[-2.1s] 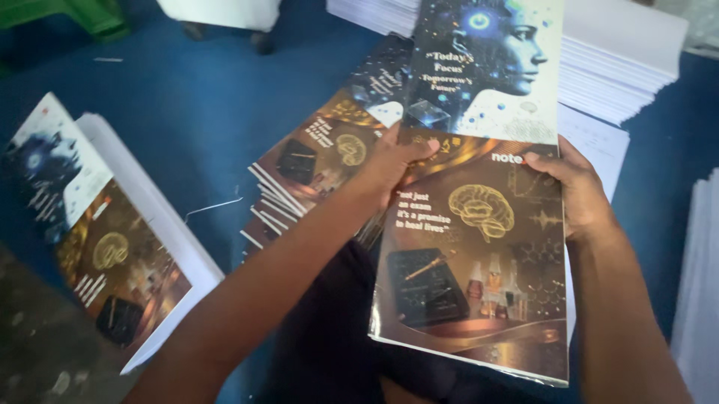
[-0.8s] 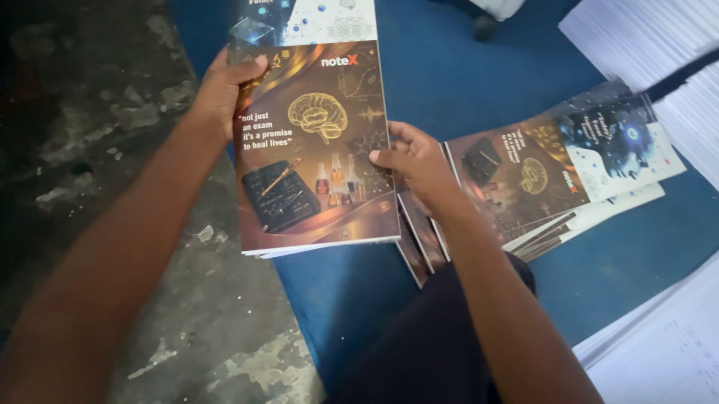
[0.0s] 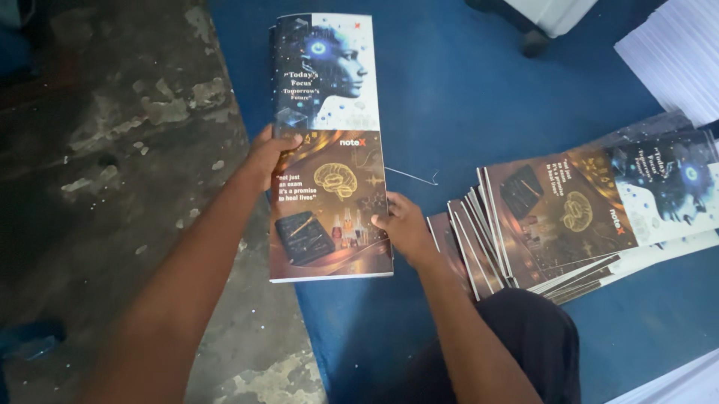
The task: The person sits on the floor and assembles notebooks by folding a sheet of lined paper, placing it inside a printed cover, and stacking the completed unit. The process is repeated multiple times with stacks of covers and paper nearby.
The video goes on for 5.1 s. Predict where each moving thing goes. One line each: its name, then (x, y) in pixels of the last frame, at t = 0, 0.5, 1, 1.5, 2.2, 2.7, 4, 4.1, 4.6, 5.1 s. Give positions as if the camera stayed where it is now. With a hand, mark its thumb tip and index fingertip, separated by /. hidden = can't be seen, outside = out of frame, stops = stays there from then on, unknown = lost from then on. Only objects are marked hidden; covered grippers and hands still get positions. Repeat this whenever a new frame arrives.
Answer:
assembled noteX notebook: (328, 141) (328, 140) (327, 140) (324, 141) (327, 138) (327, 137) (418, 180) stops
left hand: (299, 137)/(294, 126) (300, 140)/(288, 135) (296, 141)/(275, 137) (295, 143)/(280, 140) (297, 142)/(270, 113) (298, 143)/(281, 115) outside outside (718, 379)/outside outside
right hand: (373, 218)/(375, 195) (375, 214)/(376, 192) (374, 211)/(375, 186) (377, 213)/(385, 187) (378, 213)/(389, 186) (378, 209)/(394, 185) (712, 350)/outside (718, 374)/outside outside outside

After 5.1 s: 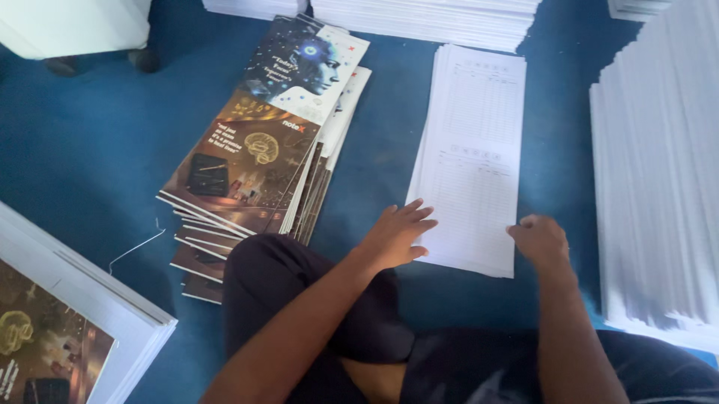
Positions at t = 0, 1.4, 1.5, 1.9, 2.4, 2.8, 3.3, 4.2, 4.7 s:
folded white index sheet: (474, 159) (485, 151) (485, 151) (487, 157) (488, 158) (487, 163) (458, 155) (451, 160) (447, 163)
left hand: (421, 253)/(432, 224) (425, 242)/(424, 222) (426, 241)/(424, 223) (436, 216)/(434, 204) (502, 182)/(483, 197) (467, 174)/(462, 177) (403, 161)/(397, 168) (365, 179)/(360, 182) (362, 183)/(351, 171)
right hand: (509, 229)/(522, 227) (533, 211)/(534, 217) (529, 211)/(535, 217) (516, 209)/(524, 218) (494, 213)/(510, 223) (514, 202)/(521, 218) (530, 200)/(533, 216) (532, 232)/(543, 238) (528, 228)/(550, 226)

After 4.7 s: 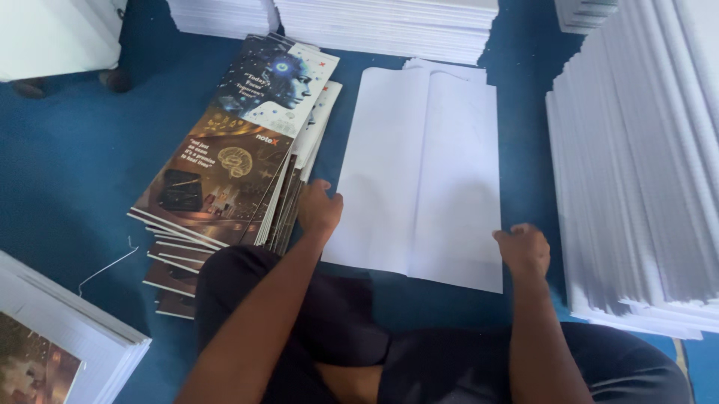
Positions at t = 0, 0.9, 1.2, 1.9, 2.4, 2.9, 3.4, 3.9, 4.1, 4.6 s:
left hand: (337, 195)/(326, 184) (440, 173)/(440, 166) (451, 172)/(452, 164) (467, 174)/(467, 167) (478, 168)/(479, 160) (537, 153)/(533, 144) (574, 149)/(571, 137) (592, 148)/(586, 140) (604, 148)/(599, 143) (632, 155)/(631, 155)
right hand: (495, 233)/(515, 231) (713, 128)/outside (706, 135)/outside (687, 124)/outside (680, 156)/(718, 128) (661, 170)/(693, 130) (678, 128)/(707, 131) (707, 135)/outside outside (718, 137)/outside

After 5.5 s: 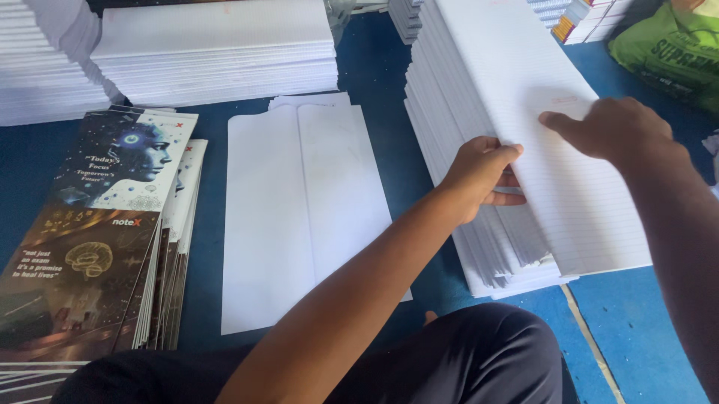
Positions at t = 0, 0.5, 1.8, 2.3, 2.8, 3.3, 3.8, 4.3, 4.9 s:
folded white index sheet: (308, 208) (308, 208) (308, 208) (308, 208) (299, 216) (295, 215) (281, 215) (331, 196) (339, 203)
folded bundle of lined paper: (541, 123) (533, 127) (422, 145) (357, 181) (354, 201) (344, 198) (338, 202) (370, 207) (372, 183)
left hand: (519, 148)/(521, 155) (488, 143)/(494, 155) (374, 183)/(379, 168) (272, 226)/(263, 225) (254, 255)/(214, 238) (229, 244)/(209, 216) (262, 230)/(256, 191) (298, 203)/(304, 208) (290, 201)/(283, 201)
right hand: (544, 122)/(587, 137) (547, 133)/(599, 135) (442, 116)/(446, 105) (375, 166)/(374, 151) (372, 184)/(376, 174) (362, 186)/(366, 176) (355, 189)/(359, 178) (361, 198)/(364, 183) (360, 195)/(360, 184)

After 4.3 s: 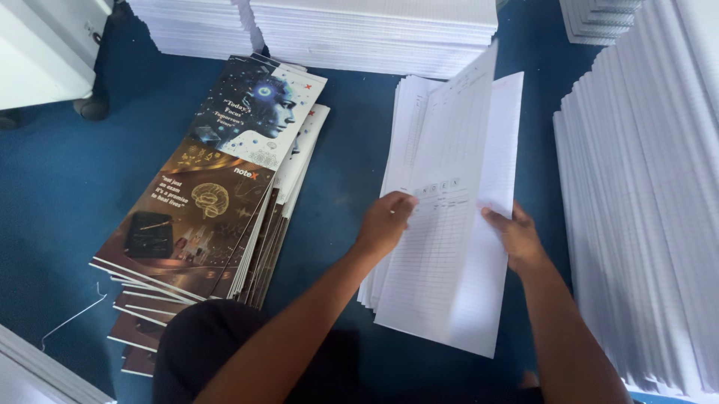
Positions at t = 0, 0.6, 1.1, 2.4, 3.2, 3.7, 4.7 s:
folded bundle of lined paper: (490, 224) (501, 199) (508, 178) hidden hidden hidden hidden
left hand: (416, 202)/(418, 207) (403, 194)/(391, 190) (391, 185)/(400, 186) (391, 186)/(399, 186) (409, 189)/(413, 194) (409, 190)/(413, 188) (409, 194)/(410, 195)
right hand: (483, 212)/(489, 195) (483, 208)/(484, 195) (482, 211)/(482, 191) (482, 205)/(481, 191) (477, 201)/(475, 187) (468, 194)/(467, 181) (458, 209)/(467, 211)

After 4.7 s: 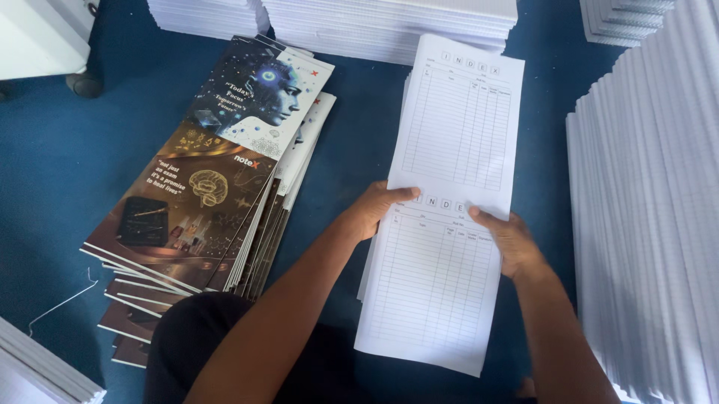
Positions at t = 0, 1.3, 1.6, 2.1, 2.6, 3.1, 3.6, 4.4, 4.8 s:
folded white index sheet: (445, 204) (449, 230) (447, 227) (444, 229) (442, 229) (442, 229) (443, 230) (453, 223) (498, 210)
printed noteX cover: (216, 158) (216, 158) (219, 162) (219, 165) (231, 164) (233, 153) (233, 153) (268, 165) (331, 177)
left hand: (418, 192)/(419, 193) (372, 214)/(366, 219) (286, 196)/(273, 178) (274, 208)/(249, 173) (273, 202)/(264, 198) (269, 179)/(260, 182) (270, 188)/(270, 182) (306, 205)/(300, 152) (365, 217)/(356, 171)
right hand: (469, 210)/(477, 211) (468, 230)/(470, 224) (468, 230)/(473, 226) (465, 230)/(472, 227) (465, 231)/(471, 227) (464, 231)/(472, 227) (464, 233)/(472, 228) (477, 225)/(485, 222) (530, 213)/(540, 209)

